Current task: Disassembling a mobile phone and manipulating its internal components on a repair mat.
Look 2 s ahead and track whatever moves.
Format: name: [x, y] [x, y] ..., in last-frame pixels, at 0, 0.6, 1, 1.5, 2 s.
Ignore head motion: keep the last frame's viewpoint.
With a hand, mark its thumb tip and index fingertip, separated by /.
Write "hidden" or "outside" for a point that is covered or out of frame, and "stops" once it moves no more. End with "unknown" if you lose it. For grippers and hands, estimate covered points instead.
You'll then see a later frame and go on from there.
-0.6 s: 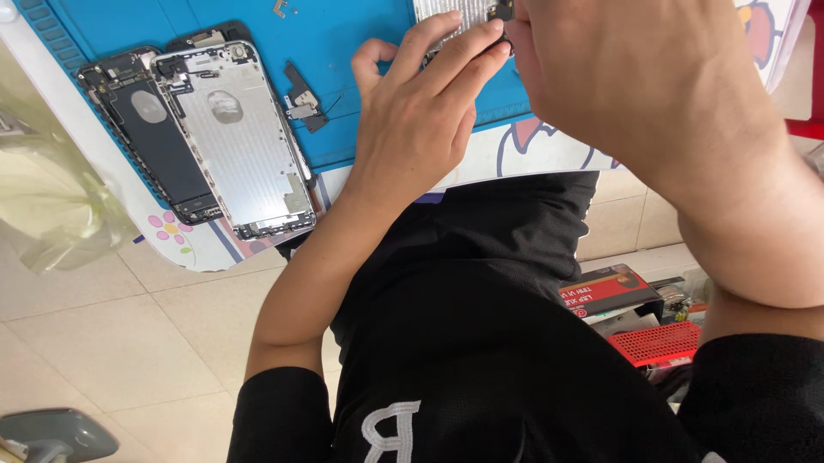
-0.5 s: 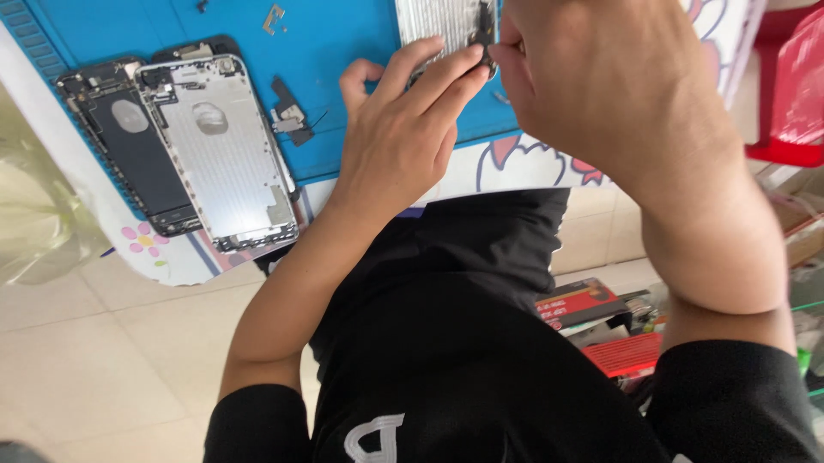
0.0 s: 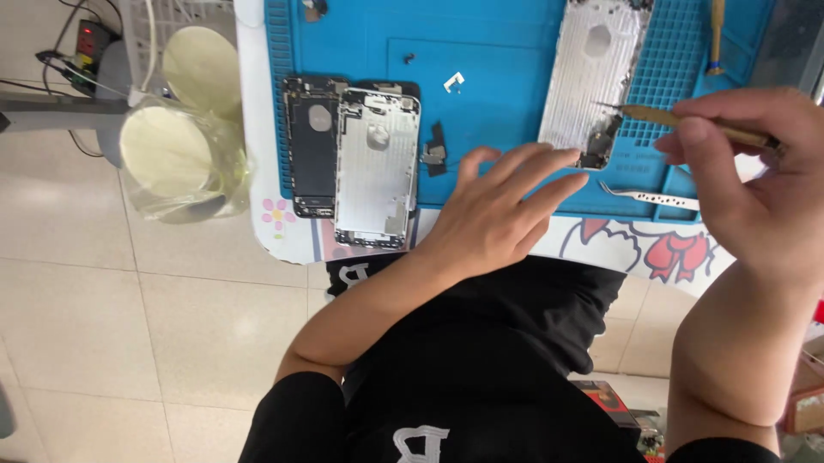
gold-handled precision screwdriver: [689, 123] outside [523, 24] [527, 55] [490, 37]
left hand: [542, 212]/[577, 178] [520, 255]/[540, 224] outside outside outside
right hand: [686, 127]/[691, 118] outside [522, 25]/[514, 23] [530, 63]/[521, 61] [483, 50]/[480, 20]

